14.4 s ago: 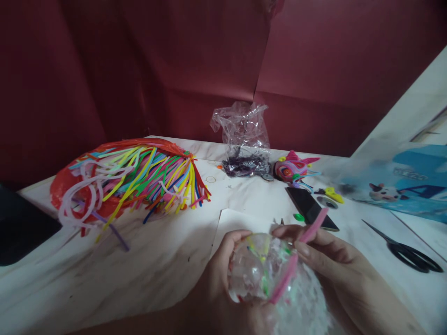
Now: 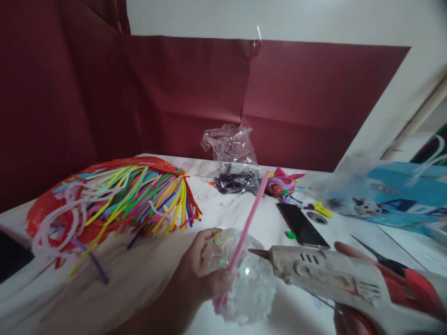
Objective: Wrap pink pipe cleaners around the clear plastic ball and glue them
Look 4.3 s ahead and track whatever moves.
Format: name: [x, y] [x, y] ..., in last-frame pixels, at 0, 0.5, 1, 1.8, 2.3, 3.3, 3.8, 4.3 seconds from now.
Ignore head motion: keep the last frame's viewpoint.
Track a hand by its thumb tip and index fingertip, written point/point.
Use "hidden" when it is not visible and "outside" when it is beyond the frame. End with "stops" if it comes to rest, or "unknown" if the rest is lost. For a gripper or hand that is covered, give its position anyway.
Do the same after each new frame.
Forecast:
clear plastic ball: [243, 277] [243, 280] [226, 249] [239, 288] [245, 306] [248, 307] [246, 306] [252, 301]
pink pipe cleaner: [242, 242] [248, 246] [217, 204] [301, 271] [271, 275] [266, 286] [262, 282] [263, 284]
white hot glue gun: hidden hidden [285, 287] outside stops
left hand: [231, 272]/[222, 234] [232, 284]/[226, 237] [209, 246]/[208, 209] [250, 320]/[230, 244] [248, 332]/[238, 257] outside/[239, 260] outside/[233, 255] [238, 304]/[240, 252]

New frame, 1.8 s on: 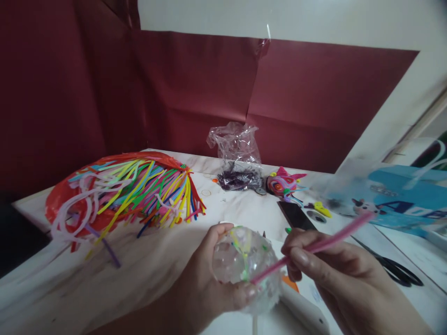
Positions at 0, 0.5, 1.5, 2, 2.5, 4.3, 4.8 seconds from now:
clear plastic ball: [247, 268] [253, 282] [255, 283] [253, 283] [258, 279] [248, 288] [253, 293]
pink pipe cleaner: [304, 252] [277, 257] [271, 267] [268, 264] [268, 266] [259, 276] [262, 276]
left hand: [258, 292]/[238, 233] [257, 300]/[245, 243] [259, 314]/[246, 247] [255, 310]/[240, 242] [247, 280]/[246, 240] [268, 322]/[241, 248] [263, 302]/[253, 257]
right hand: [292, 245]/[286, 257] [276, 242]/[280, 255] [260, 241]/[260, 238] [264, 235]/[263, 240] [265, 235]/[266, 244] [255, 261]/[258, 267] unknown

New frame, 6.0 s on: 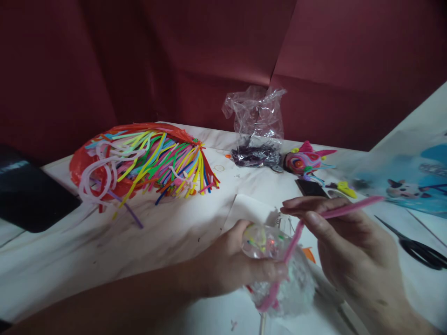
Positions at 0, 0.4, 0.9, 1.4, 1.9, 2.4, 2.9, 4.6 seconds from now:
clear plastic ball: [281, 270] [282, 269] [281, 257] [282, 247] [283, 236] [305, 244] [280, 250] [290, 264]
pink pipe cleaner: [294, 242] [289, 247] [297, 249] [299, 247] [318, 244] [357, 255] [314, 249] [315, 256]
left hand: [290, 271]/[270, 239] [298, 284]/[276, 239] [299, 300]/[269, 219] [297, 299]/[260, 200] [288, 264]/[259, 203] [285, 269]/[256, 205] [305, 313]/[253, 196] [309, 315]/[277, 216]
right hand: [303, 212]/[308, 214] [283, 211]/[284, 215] [286, 215]/[284, 220] [288, 217]/[271, 204] [304, 212]/[282, 193] [332, 208]/[299, 187] [302, 213]/[279, 201] [291, 206]/[294, 220]

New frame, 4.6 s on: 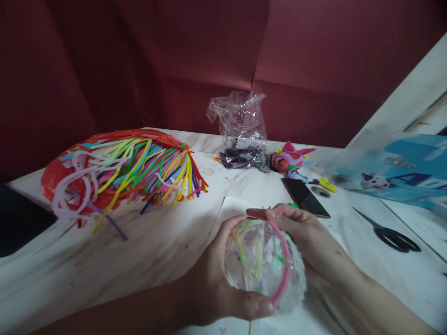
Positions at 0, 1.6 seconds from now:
clear plastic ball: [265, 266] [235, 221]
pink pipe cleaner: [286, 256] [226, 201]
left hand: [280, 316]/[256, 219] [231, 212]/[230, 193]
right hand: [264, 209]/[270, 222] [279, 241]/[269, 234]

